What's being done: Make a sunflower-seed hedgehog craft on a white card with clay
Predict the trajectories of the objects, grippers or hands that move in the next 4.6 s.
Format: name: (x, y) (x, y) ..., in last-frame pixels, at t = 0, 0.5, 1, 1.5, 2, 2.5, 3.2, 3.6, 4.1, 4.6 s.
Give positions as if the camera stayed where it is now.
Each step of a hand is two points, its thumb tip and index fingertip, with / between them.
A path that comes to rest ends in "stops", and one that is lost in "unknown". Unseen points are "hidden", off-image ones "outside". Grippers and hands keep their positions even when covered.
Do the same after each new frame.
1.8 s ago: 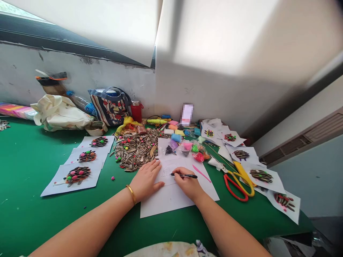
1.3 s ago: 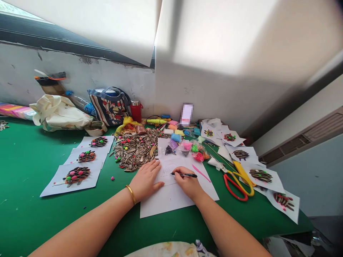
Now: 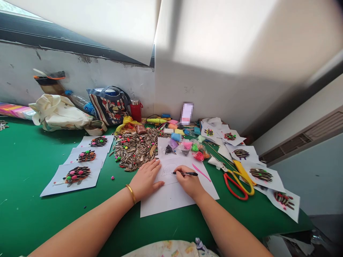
right hand: (179, 172)/(175, 172) (179, 171)/(175, 172) (180, 171)/(175, 171) (180, 171)/(176, 171) (178, 171)/(174, 171) (178, 170)/(174, 170) (176, 170)/(173, 169) (177, 169)/(173, 167) stops

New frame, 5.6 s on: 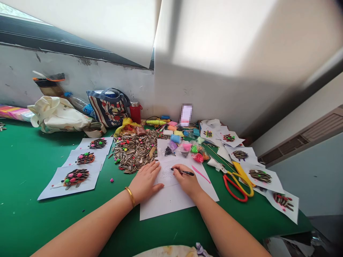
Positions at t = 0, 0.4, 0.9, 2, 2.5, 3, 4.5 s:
right hand: (176, 170)/(172, 169) (177, 169)/(174, 168) (177, 168)/(174, 168) (178, 169)/(174, 169) (179, 170)/(175, 171) (180, 171)/(176, 172) (181, 173)/(177, 175)

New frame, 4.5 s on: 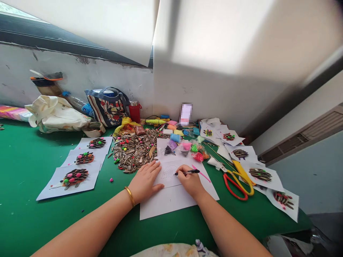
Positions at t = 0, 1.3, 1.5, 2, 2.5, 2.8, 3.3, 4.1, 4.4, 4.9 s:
right hand: (181, 172)/(177, 174) (179, 173)/(175, 174) (179, 173)/(175, 175) (178, 172)/(174, 173) (179, 171)/(175, 172) (177, 171)/(174, 172) (177, 170)/(174, 171) (177, 170)/(173, 170) stops

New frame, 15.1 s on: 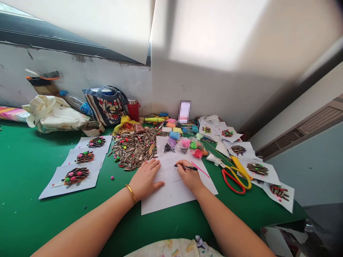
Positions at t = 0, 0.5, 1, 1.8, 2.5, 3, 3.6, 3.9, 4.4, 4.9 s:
right hand: (180, 165)/(176, 165) (181, 166)/(177, 166) (182, 167)/(178, 167) (179, 164)/(177, 164) (180, 164)/(177, 164) (183, 160)/(180, 160) (182, 165)/(179, 167) (182, 165)/(179, 167) (183, 165)/(179, 167) (184, 161)/(181, 160)

